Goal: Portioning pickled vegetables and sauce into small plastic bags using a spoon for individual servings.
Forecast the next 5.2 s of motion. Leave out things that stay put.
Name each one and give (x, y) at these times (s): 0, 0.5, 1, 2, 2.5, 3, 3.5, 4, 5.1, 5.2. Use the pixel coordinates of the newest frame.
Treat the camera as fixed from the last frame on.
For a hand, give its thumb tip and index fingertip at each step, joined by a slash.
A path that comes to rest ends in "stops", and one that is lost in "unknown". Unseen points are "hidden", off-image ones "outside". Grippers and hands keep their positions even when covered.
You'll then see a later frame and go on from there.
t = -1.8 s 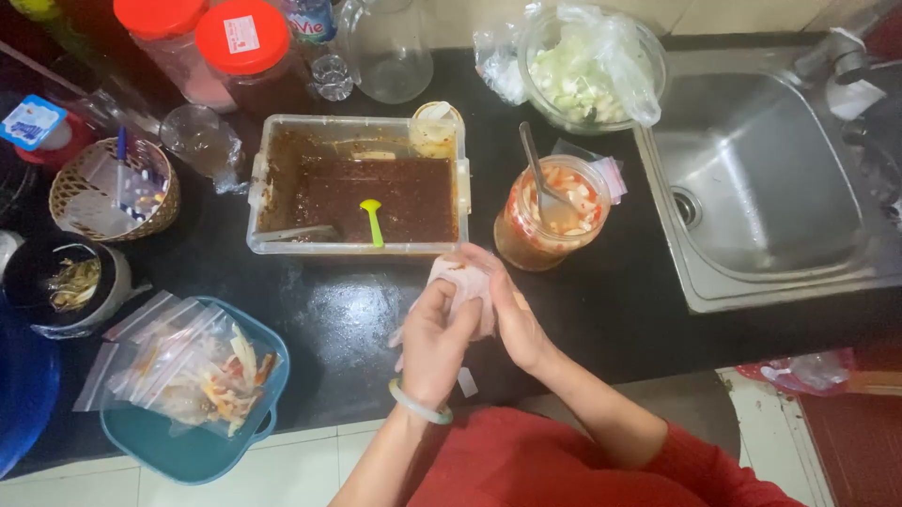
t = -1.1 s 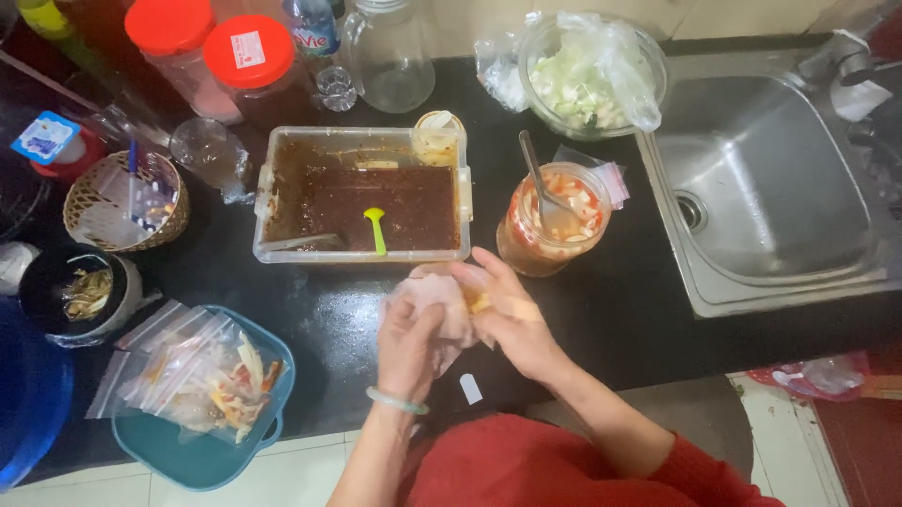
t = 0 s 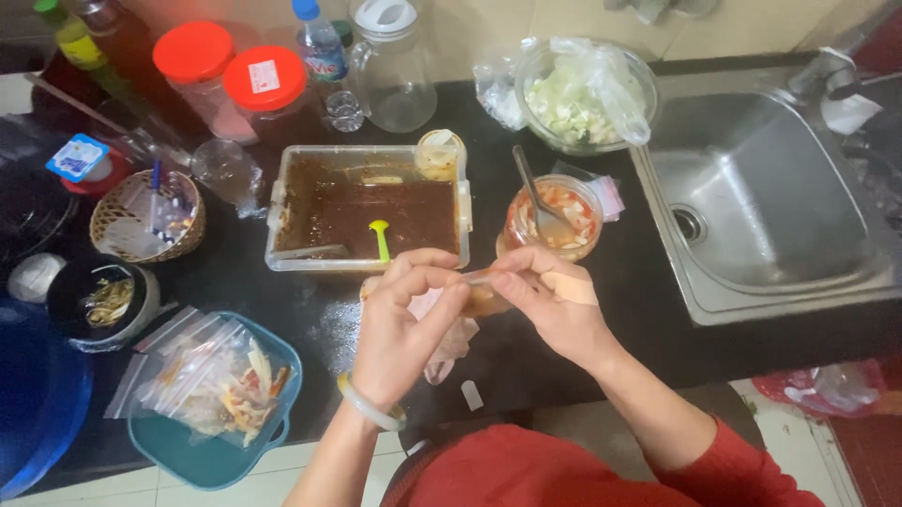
pink cloth: (450, 338) (450, 338) (450, 338) (450, 338) (450, 338) (464, 322) (503, 311) stops
small clear zip bag: (481, 292) (382, 320) (215, 397) (225, 358) (221, 372) (221, 372) (221, 372) hidden hidden hidden
small clear zip bag: hidden hidden hidden hidden hidden hidden (597, 199) (633, 313) (622, 328) (617, 327)
left hand: (464, 287)/(469, 289) (373, 328)/(365, 306) (206, 396)/(201, 393) (261, 370)/(273, 356) (384, 368)/(385, 335) (454, 347)/(460, 329) (536, 348)/(537, 343) (675, 359)/(645, 325) (605, 310)/(611, 316) (607, 306)/(603, 309)
right hand: (496, 277)/(492, 268) (404, 296)/(406, 290) (297, 383)/(282, 339) (305, 386)/(288, 343) (443, 323)/(452, 315) (600, 263)/(609, 276) (639, 190)/(624, 191) (628, 342)/(643, 347) (643, 331)/(654, 286) (645, 326)/(639, 289)

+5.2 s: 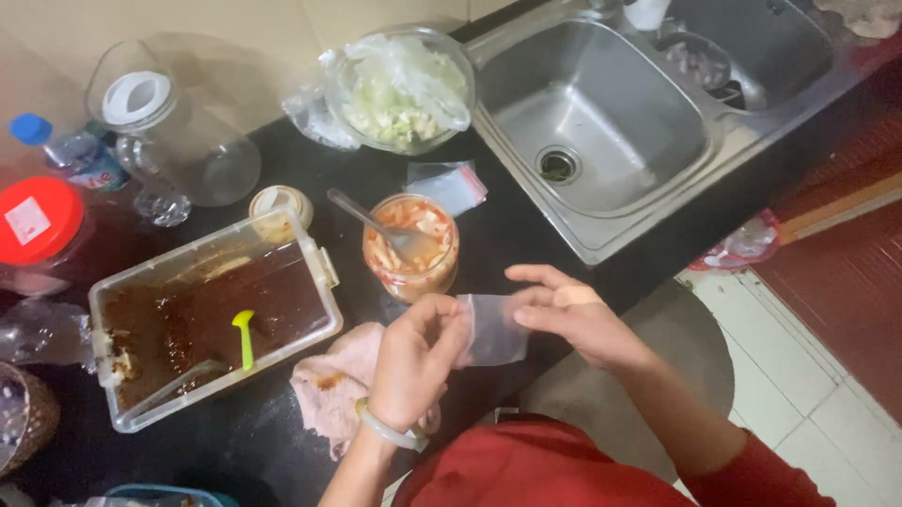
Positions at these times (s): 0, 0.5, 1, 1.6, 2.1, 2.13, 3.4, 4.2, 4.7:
small clear zip bag: (492, 330) (472, 323) (482, 300) (495, 281) (510, 273) (511, 272) (500, 249) (493, 248) (468, 232)
metal spoon: (379, 227) (379, 227) (382, 230) (386, 233) (386, 233) (387, 235) (371, 249) (345, 242) (336, 231)
left hand: (468, 319)/(468, 323) (445, 315)/(441, 316) (376, 200)/(354, 197) (363, 215)/(376, 219) (363, 218)/(375, 223) (367, 219)/(378, 225) (330, 245)/(353, 248) (285, 256)/(310, 250) (269, 235)/(297, 231)
right hand: (518, 314)/(506, 275) (460, 383)/(446, 278) (475, 337)/(472, 274) (480, 316)/(487, 253) (498, 302)/(503, 244) (498, 301)/(502, 244) (480, 284)/(488, 216) (478, 286)/(480, 218) (449, 272)/(452, 202)

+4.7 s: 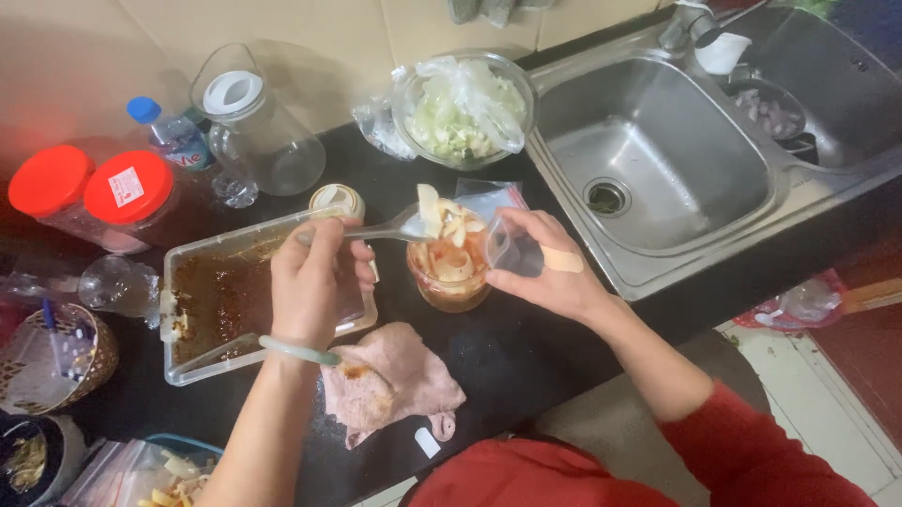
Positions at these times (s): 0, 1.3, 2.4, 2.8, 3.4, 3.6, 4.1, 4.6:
small clear zip bag: (513, 248) (531, 222) (540, 243) (529, 250) (548, 253) (546, 254) (542, 254) (537, 254)
metal spoon: (390, 230) (440, 252) (415, 250) (392, 214) (443, 264) (424, 259) stops
left hand: (333, 225)/(357, 225) (433, 239)/(432, 237) (373, 243)/(391, 246) (334, 191)/(362, 200) (432, 256)/(437, 262) (390, 238)/(410, 253) (388, 251)/(404, 257) (374, 239)/(397, 251)
right hand: (489, 283)/(502, 217) (509, 240)/(532, 190) (517, 267)/(536, 211) (508, 278)/(521, 218) (530, 281)/(545, 225) (528, 280)/(542, 223) (524, 281)/(539, 225) (521, 282)/(534, 225)

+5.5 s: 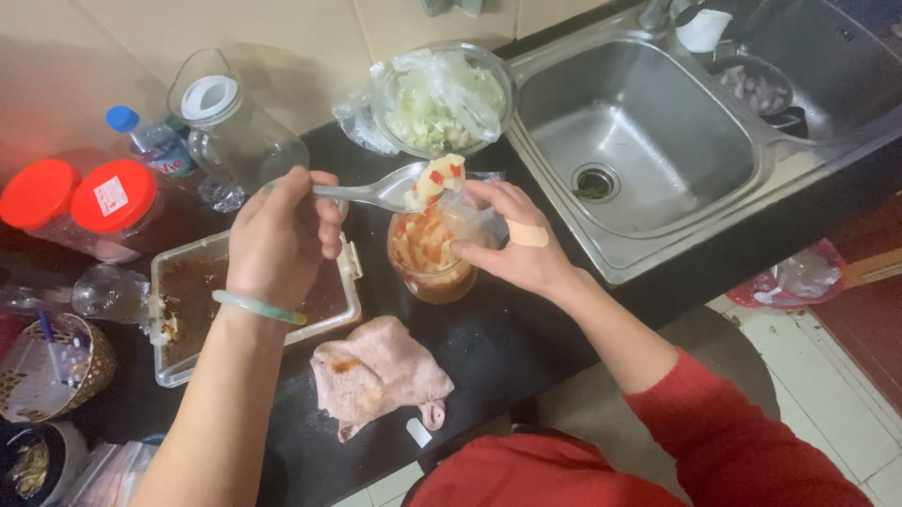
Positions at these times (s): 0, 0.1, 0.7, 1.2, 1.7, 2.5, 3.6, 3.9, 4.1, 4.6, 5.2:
small clear zip bag: (472, 223) (471, 222) (481, 238) (475, 229) (467, 224) (454, 217) (461, 229) (443, 323) (428, 323) (404, 322) (363, 330)
metal spoon: (374, 194) (373, 195) (400, 215) (441, 200) (429, 201) (408, 203) (398, 242) stops
lime green plastic spoon: (273, 315) (273, 315) (273, 315) (273, 315) (273, 315) (273, 315) (273, 315) (273, 315) (273, 317) (265, 306) (256, 293)
left hand: (298, 172)/(331, 179) (299, 173)/(333, 181) (351, 160)/(375, 185) (427, 124)/(417, 142) (474, 166)/(465, 175) (373, 164)/(375, 175) (389, 226)/(364, 204) (285, 262)/(267, 252) (306, 359)/(302, 312) (267, 286)/(267, 280) (221, 276)/(243, 279)
right hand: (452, 253)/(462, 189) (452, 259)/(463, 194) (465, 261)/(467, 202) (449, 258)/(463, 192) (421, 255)/(447, 174) (426, 251)/(445, 188) (438, 273)/(445, 181) (435, 368)/(425, 297) (420, 361)/(408, 291) (399, 363)/(391, 277) (350, 367)/(359, 287)

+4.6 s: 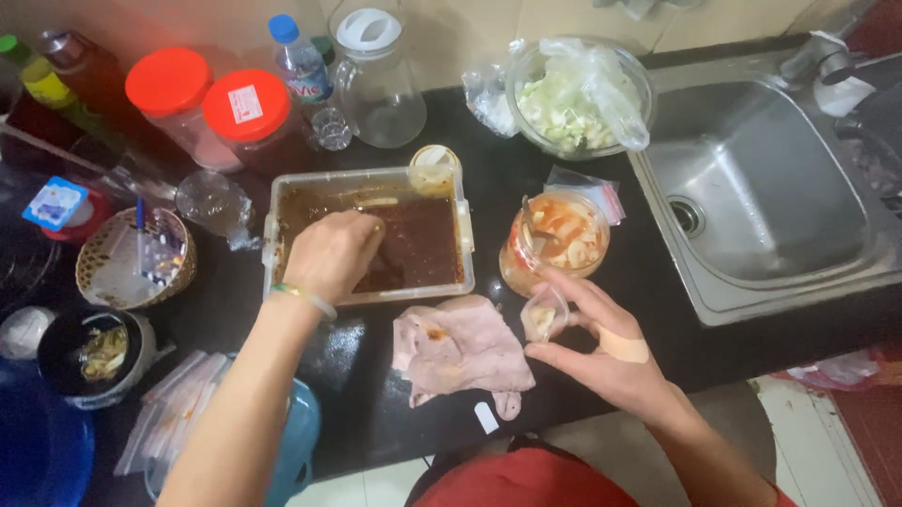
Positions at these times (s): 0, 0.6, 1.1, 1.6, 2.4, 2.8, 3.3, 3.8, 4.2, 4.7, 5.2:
pink cloth: (461, 352) (461, 352) (461, 352) (461, 352) (461, 352) (461, 352) (461, 352) (456, 350) (467, 345) (480, 351) (479, 350)
small clear zip bag: (544, 315) (511, 311) (464, 279) (462, 274) (458, 265) (454, 269) (465, 275) (508, 315) (492, 313) (487, 313) (482, 313)
lime green plastic spoon: (383, 259) (372, 244) (342, 233) (337, 240) (419, 298) (363, 247) (384, 278) stops
left hand: (377, 239)/(377, 232) (351, 219)/(365, 227) (309, 222)/(327, 219) (290, 229)/(304, 228) (376, 360)/(392, 331) (300, 261)/(326, 250) (406, 286)/(384, 266) (424, 367)/(417, 366) (462, 342)/(463, 319) (480, 335)/(478, 324) (469, 336)/(469, 327)
right hand: (527, 354)/(542, 267) (477, 344)/(510, 269) (437, 317)/(458, 243) (443, 311)/(459, 239) (437, 296)/(460, 226) (427, 311)/(452, 230) (443, 315)/(465, 238) (493, 345)/(512, 281) (484, 333)/(491, 287) (488, 342)/(475, 293) (484, 336)/(477, 293)

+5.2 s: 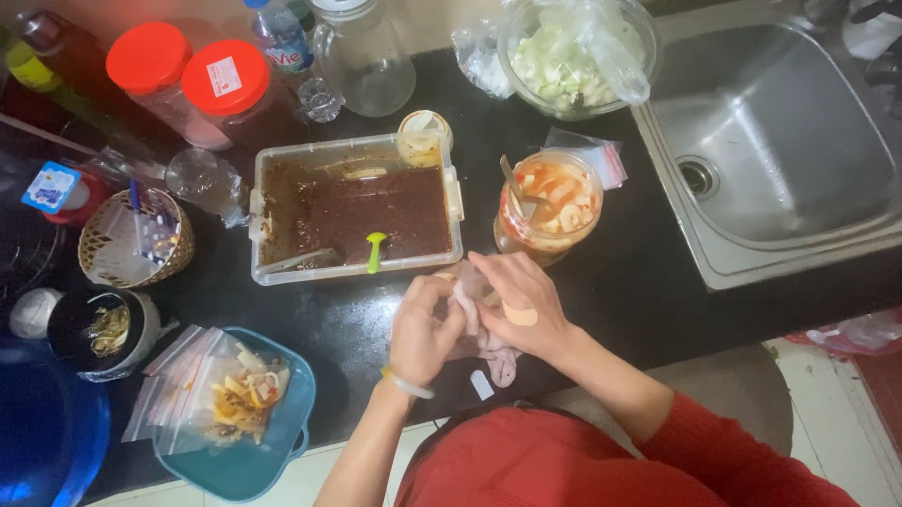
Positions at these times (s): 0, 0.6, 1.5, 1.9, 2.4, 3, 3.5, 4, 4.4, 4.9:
pink cloth: (476, 318) (471, 323) (456, 329) (456, 329) (440, 321) (454, 313) (449, 319) stops
small clear zip bag: (476, 280) (492, 279) (451, 291) (350, 342) (234, 379) (225, 399) stops
small clear zip bag: hidden hidden hidden hidden hidden hidden (599, 167) (591, 293) (569, 313) (534, 336)
left hand: (461, 303)/(460, 294) (497, 318)/(460, 270) (429, 314)/(422, 304) (303, 370)/(298, 375) (227, 390)/(210, 385) (454, 332)/(456, 337) (476, 361)/(479, 345) (669, 335)/(630, 308) (570, 348)/(565, 354) (537, 361)/(525, 374)
right hand: (477, 303)/(467, 260) (478, 300)/(495, 236) (457, 285)/(454, 283) (357, 372)/(331, 302) (473, 342)/(477, 295) (559, 282)/(555, 279) (636, 159)/(626, 163) (622, 320)/(632, 323) (584, 346)/(594, 358) (559, 378)/(574, 394)

